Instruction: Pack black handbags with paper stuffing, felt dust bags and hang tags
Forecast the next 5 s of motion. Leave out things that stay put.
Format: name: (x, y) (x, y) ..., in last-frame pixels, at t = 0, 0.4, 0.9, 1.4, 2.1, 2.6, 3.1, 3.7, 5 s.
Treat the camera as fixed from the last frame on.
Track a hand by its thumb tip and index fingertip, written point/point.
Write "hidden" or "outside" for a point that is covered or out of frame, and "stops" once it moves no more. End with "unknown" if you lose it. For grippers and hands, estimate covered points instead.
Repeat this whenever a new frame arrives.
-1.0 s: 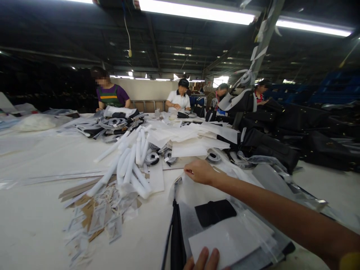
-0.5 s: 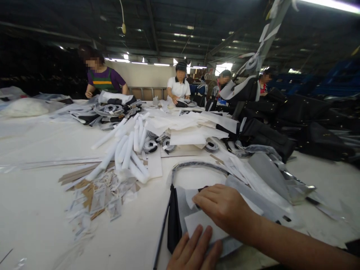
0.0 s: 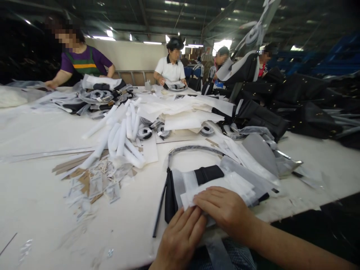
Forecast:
left hand: (197, 228)/(206, 216) (192, 225)/(199, 214) (194, 226)/(203, 212) (195, 229)/(209, 218) (198, 229)/(207, 218) (199, 231)/(208, 220) (196, 228)/(208, 217) (191, 220)/(203, 209) (192, 219)/(200, 208)
right hand: (202, 209)/(195, 204) (210, 218)/(199, 211) (220, 241)/(204, 229) (196, 179)/(190, 173) (189, 173)/(184, 173) (184, 179)/(184, 183) (184, 172)/(183, 177) (230, 243)/(219, 231) (202, 207)/(198, 209)

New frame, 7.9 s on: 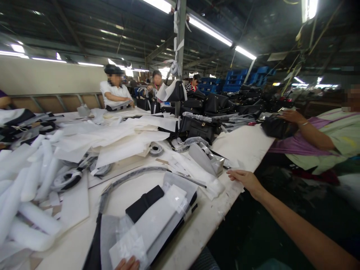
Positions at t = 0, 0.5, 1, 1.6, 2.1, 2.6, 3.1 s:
right hand: (229, 171)/(229, 176) (228, 172)/(232, 181) (231, 172)/(232, 174) (228, 171)/(229, 175) (227, 173)/(228, 177) (235, 198)/(231, 192) outside

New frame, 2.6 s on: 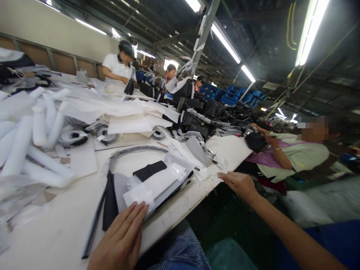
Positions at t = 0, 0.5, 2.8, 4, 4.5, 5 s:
left hand: (138, 227)/(147, 207) (131, 230)/(146, 207) (131, 244)/(148, 210) (138, 231)/(148, 209) stops
right hand: (220, 178)/(218, 175) (168, 214)/(171, 212) (143, 184)/(138, 185) (133, 185)/(134, 171) (140, 201)/(121, 171) (128, 174)/(125, 172)

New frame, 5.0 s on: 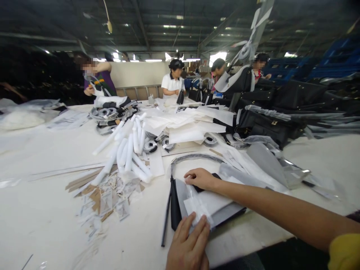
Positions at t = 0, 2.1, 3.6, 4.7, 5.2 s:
black handbag with protective wrapping and strap: (207, 202) (195, 178) (207, 212) (223, 242) (215, 256)
left hand: (198, 244)/(208, 224) (155, 153)/(173, 152) (193, 151)/(188, 152) (202, 162)/(192, 164) (196, 164)/(188, 160)
right hand: (186, 182)/(184, 179) (223, 155)/(221, 151) (218, 179)/(217, 165) (249, 187)/(243, 189) (247, 185)/(245, 189)

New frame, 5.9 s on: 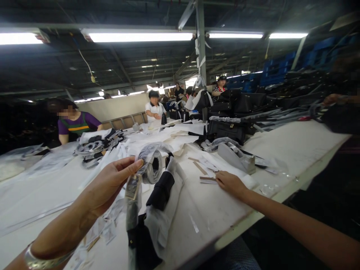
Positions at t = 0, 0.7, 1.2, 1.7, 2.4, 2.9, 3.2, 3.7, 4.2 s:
brown and white cardboard strip: (200, 168) (191, 162) (163, 169) (159, 163) (140, 151) (147, 154) (148, 156) (149, 160) (150, 162)
left hand: (145, 162)/(145, 165) (146, 159)/(148, 165) (154, 161)/(155, 163) (156, 163)/(149, 175) (150, 160)/(142, 151) (155, 162)/(148, 166) (153, 162)/(148, 164) (148, 163)/(152, 165) (146, 179)/(151, 155)
right hand: (219, 179)/(218, 181) (199, 168)/(199, 173) (164, 170)/(165, 178) (155, 153)/(156, 164) (162, 149)/(156, 160) (159, 154)/(161, 169) (155, 155)/(157, 167) (152, 157)/(160, 171) (150, 159)/(146, 169)

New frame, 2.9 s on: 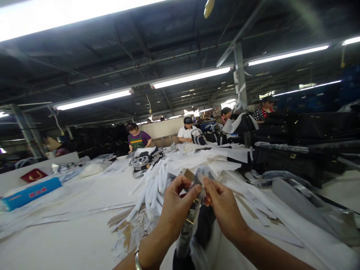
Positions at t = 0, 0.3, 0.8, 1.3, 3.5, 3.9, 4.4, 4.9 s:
black handbag with protective wrapping and strap: (200, 232) (199, 233) (198, 236) (203, 234) (203, 233) (204, 239) (198, 239) (199, 241)
brown and white cardboard strip: (190, 176) (190, 178) (192, 182) (192, 184) (192, 184) (200, 186) stops
left hand: (199, 186)/(193, 188) (198, 185)/(192, 186) (194, 185)/(197, 188) (190, 201)/(194, 178) (196, 183)/(193, 183) (205, 189)/(201, 187) (198, 190)/(199, 186) (196, 184)/(197, 189)
right hand: (204, 179)/(203, 194) (200, 179)/(200, 192) (198, 180)/(204, 196) (198, 182)/(192, 191) (306, 219)/(306, 220) (205, 189)/(204, 197) (201, 187)/(206, 204) (199, 188)/(208, 207)

